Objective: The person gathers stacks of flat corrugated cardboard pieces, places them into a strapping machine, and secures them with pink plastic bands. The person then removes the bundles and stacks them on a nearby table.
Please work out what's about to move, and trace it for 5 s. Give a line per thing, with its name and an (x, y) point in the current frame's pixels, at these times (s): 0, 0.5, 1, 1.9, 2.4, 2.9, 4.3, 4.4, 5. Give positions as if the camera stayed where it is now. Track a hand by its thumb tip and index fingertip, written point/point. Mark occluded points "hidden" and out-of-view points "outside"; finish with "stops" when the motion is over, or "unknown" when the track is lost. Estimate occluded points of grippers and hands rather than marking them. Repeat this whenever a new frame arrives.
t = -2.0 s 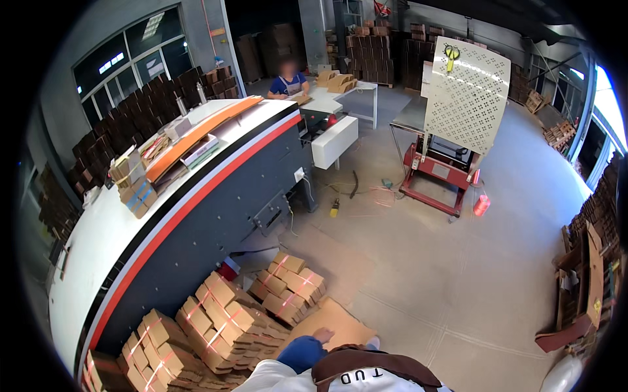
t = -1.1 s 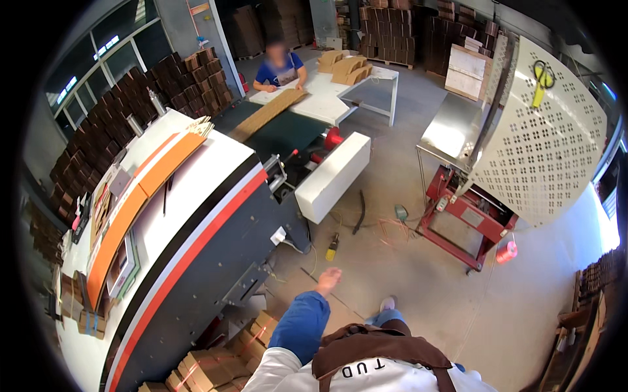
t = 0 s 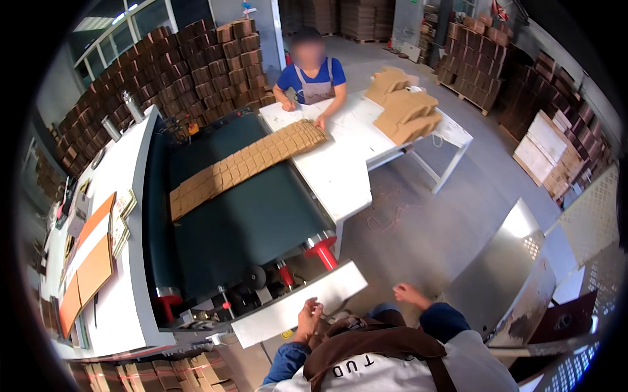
stack of flat brown cardboard blanks: (408, 118) (408, 118) (408, 118) (410, 113) (402, 110) (405, 111) (429, 186) (437, 202) (492, 253)
left hand: (320, 308)/(314, 300) (337, 274)/(331, 273) (373, 207)/(365, 209) (389, 141)/(370, 139) (400, 140)/(380, 133) (403, 134)/(381, 119) (440, 205)/(429, 215) (448, 221)/(440, 230) (501, 254)/(492, 250)
right hand: (391, 289)/(392, 292) (425, 253)/(427, 256) (398, 189)/(396, 194) (431, 107)/(432, 109) (413, 111)/(410, 116) (416, 118)/(412, 122) (392, 185)/(384, 196) (399, 203)/(390, 215) (454, 286)/(457, 299)

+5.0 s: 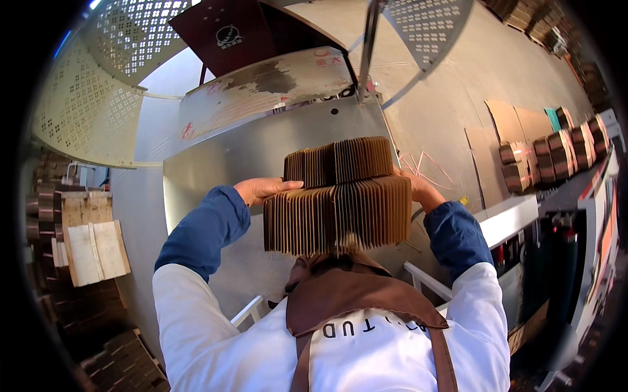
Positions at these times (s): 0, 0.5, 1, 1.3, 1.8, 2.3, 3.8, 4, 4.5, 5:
stack of flat brown cardboard blanks: (338, 194) (328, 178) (314, 144) (326, 146) (344, 140) (351, 114) (353, 105) (359, 111) (359, 111) (338, 145)
left hand: (302, 182)/(303, 197) (299, 161)/(302, 177) (265, 118)/(270, 138) (287, 129)/(280, 127) (336, 119)/(316, 103) (360, 123)/(337, 106) (348, 112)/(347, 100) (355, 118)/(353, 108) (354, 123)/(348, 108) (344, 136)/(338, 120)
right hand: (385, 185)/(377, 167) (364, 171)/(365, 166) (344, 144)/(336, 141) (350, 153)/(348, 155) (376, 161)/(374, 168) (347, 39)/(345, 48) (351, 68)/(346, 66) (391, 98)/(386, 104) (357, 124)/(358, 129) (348, 128)/(351, 134)

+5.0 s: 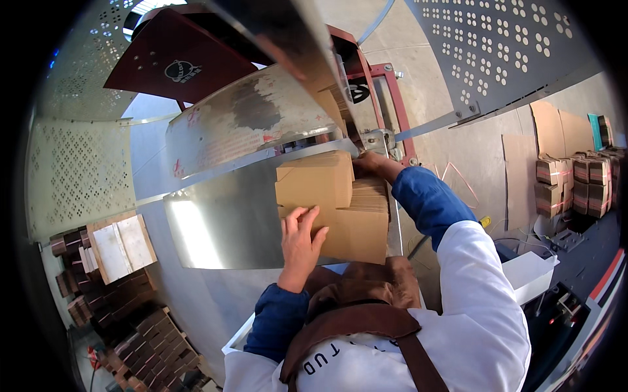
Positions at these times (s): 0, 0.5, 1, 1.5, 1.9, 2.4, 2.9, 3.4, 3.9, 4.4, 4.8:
stack of flat brown cardboard blanks: (330, 208) (323, 218) (293, 255) (295, 253) (309, 234) (305, 220) (314, 230) (299, 200) (325, 170) (316, 170) (318, 168)
left hand: (324, 229)/(317, 209) (306, 251)/(300, 232) (283, 300)/(268, 263) (280, 300)/(258, 259) (286, 276)/(262, 235) (283, 257)/(262, 215) (279, 212)/(290, 220) (281, 220)/(277, 195) (318, 202)/(288, 164) (323, 200)/(293, 169) (323, 200)/(292, 168)
right hand: (351, 164)/(355, 168) (353, 173)/(356, 174) (330, 266)/(337, 247) (336, 260)/(330, 223) (348, 246)/(346, 225) (336, 239)/(338, 207) (334, 193)/(352, 203) (324, 214)/(338, 166) (354, 205)/(371, 164) (265, 170)/(262, 132) (321, 171)/(326, 155)

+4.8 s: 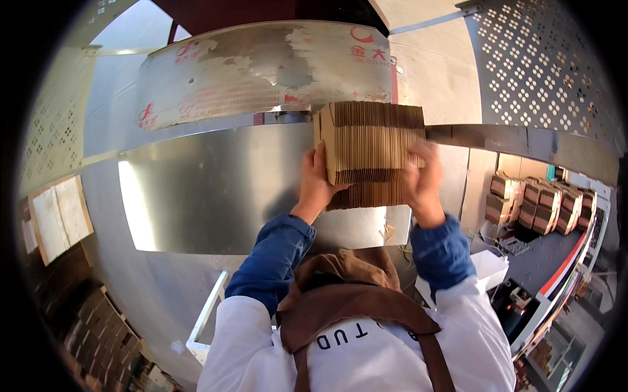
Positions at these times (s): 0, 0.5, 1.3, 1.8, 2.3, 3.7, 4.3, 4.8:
stack of flat brown cardboard blanks: (371, 152) (367, 152) (370, 121) (373, 113) stops
left hand: (346, 183)/(322, 142) (343, 181)/(321, 148) (342, 151)/(321, 116) (339, 146)/(322, 109) (342, 151)/(323, 118) unknown
right hand: (399, 161)/(407, 146) (382, 197)/(399, 182) (383, 172)/(401, 152) (383, 169)/(401, 150) (385, 175)/(402, 156) (385, 170)/(403, 149) (383, 169)/(402, 149) (389, 166)/(404, 148)

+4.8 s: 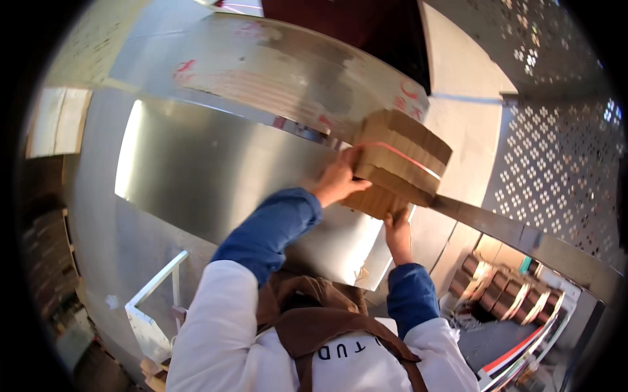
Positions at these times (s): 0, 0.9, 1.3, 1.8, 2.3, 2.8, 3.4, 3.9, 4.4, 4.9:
stack of flat brown cardboard blanks: (394, 163) (150, 226) stops
stack of flat brown cardboard blanks: hidden (184, 365) (184, 365) (179, 364) (191, 370) (203, 380) (181, 389) (180, 384) (189, 359) (186, 374)
left hand: (366, 184)/(357, 147) (238, 322)/(239, 326) (236, 346)/(240, 349) (203, 358)/(210, 372) (206, 370)/(211, 373) outside (181, 382)/(182, 390) (190, 381)/(188, 382) (207, 368)/(205, 368) (200, 377)/(197, 378)
right hand: (386, 215)/(405, 203) (215, 157)/(207, 148) (204, 231)/(211, 228) (142, 347)/(148, 341) (168, 360)/(170, 355) (189, 347)/(196, 348) (151, 351)/(157, 348) outside (178, 389)/(182, 391) outside

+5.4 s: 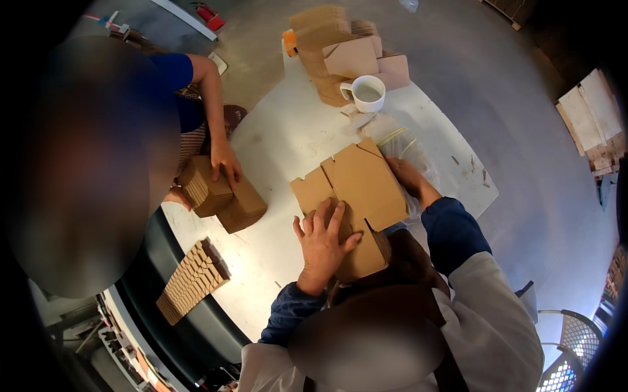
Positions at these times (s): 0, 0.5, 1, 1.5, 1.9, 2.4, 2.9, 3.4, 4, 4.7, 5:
stack of flat brown cardboard blanks: (351, 204) (351, 198) (346, 206) (299, 243) (302, 244) (305, 257) (322, 347) outside (408, 382) outside outside
left hand: (358, 236)/(340, 205) (353, 231)/(334, 202) (336, 245)/(318, 217) (299, 285)/(264, 251) (303, 280)/(267, 249) (313, 300)/(272, 272) (348, 367)/(318, 378) outside (423, 389)/(423, 375) outside/(426, 391) outside
right hand: (385, 157)/(379, 166) (380, 161)/(369, 171) (378, 160)/(376, 174) (323, 208)/(332, 203) (330, 209)/(327, 196) (317, 213)/(312, 205) (281, 321)/(291, 314) outside outside/(386, 383) outside outside

